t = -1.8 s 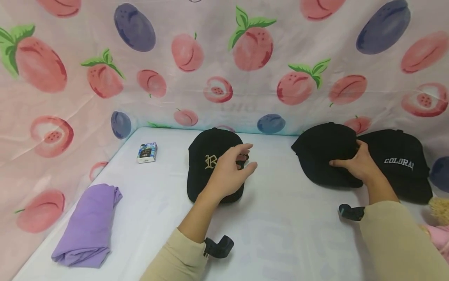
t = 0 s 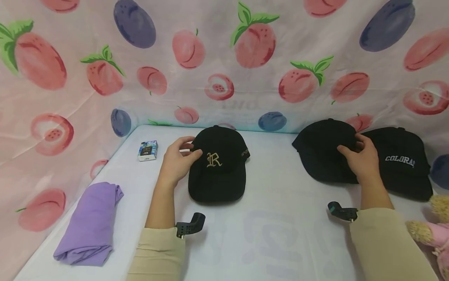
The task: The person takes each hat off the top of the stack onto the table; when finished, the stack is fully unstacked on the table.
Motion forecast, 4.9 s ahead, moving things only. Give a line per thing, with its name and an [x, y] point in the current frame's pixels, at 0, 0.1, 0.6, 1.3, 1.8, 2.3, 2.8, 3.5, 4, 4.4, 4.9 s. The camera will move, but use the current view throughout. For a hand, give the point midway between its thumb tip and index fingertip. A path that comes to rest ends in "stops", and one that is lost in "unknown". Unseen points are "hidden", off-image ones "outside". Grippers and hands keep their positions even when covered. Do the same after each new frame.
left hand: [199, 144] [198, 145] [197, 151] [198, 155] stops
right hand: [351, 139] [350, 138] [345, 136] [334, 137] [322, 138] [308, 137] [291, 138] [276, 140] [263, 142] [250, 147] [244, 153]

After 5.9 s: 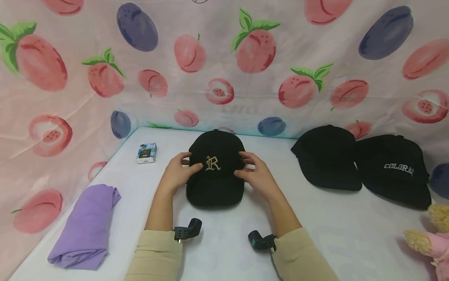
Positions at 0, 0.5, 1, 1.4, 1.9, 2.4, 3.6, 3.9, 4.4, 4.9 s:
black cap with gold R: [215, 168] [215, 168] [216, 162] [219, 158] [223, 154] [228, 150] [242, 146] [246, 145] [252, 145] [256, 148]
left hand: [197, 158] [197, 158] [198, 151] [200, 148] [203, 147] [207, 142] [220, 139] [224, 139] [230, 139] [235, 142]
right hand: [238, 162] [237, 161] [237, 155] [240, 151] [246, 146] [252, 142] [266, 137] [271, 137] [276, 138] [279, 141]

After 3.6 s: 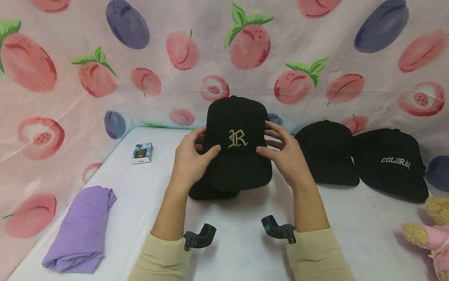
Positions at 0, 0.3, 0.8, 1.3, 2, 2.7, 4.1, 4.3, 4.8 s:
black cap with gold R: [238, 144] [242, 143] [248, 143] [253, 146] [262, 148] [270, 150] [271, 147] [271, 146] [274, 145]
left hand: [215, 137] [220, 137] [225, 137] [230, 140] [241, 140] [251, 143] [252, 143] [252, 143] [257, 142]
right hand: [262, 134] [267, 135] [271, 135] [275, 138] [285, 142] [291, 143] [290, 145] [290, 144] [295, 142]

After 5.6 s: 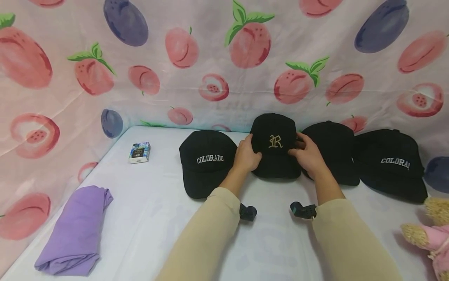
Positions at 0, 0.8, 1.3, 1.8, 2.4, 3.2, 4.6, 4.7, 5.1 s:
left hand: [257, 142] [257, 141] [259, 147] [260, 151] [253, 154] [225, 143] [190, 157] stops
right hand: [294, 140] [294, 140] [296, 142] [291, 139] [277, 137] [253, 140] [232, 156] stops

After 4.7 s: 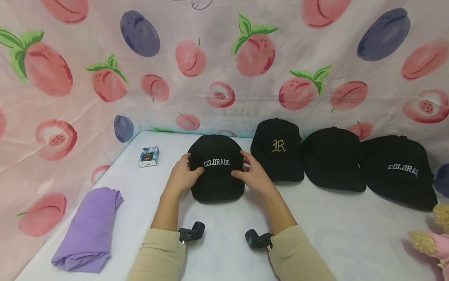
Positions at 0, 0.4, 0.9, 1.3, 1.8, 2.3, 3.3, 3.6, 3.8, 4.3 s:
black COLORADO cap: [217, 168] [217, 167] [218, 166] [218, 166] [218, 166] [219, 166] [218, 157] [220, 153] [220, 151] [220, 148]
left hand: [197, 160] [200, 161] [203, 161] [203, 162] [204, 162] [204, 161] [205, 150] [206, 147] [206, 145] [207, 143]
right hand: [238, 160] [238, 161] [240, 162] [240, 162] [239, 162] [239, 162] [239, 154] [240, 149] [240, 148] [239, 145]

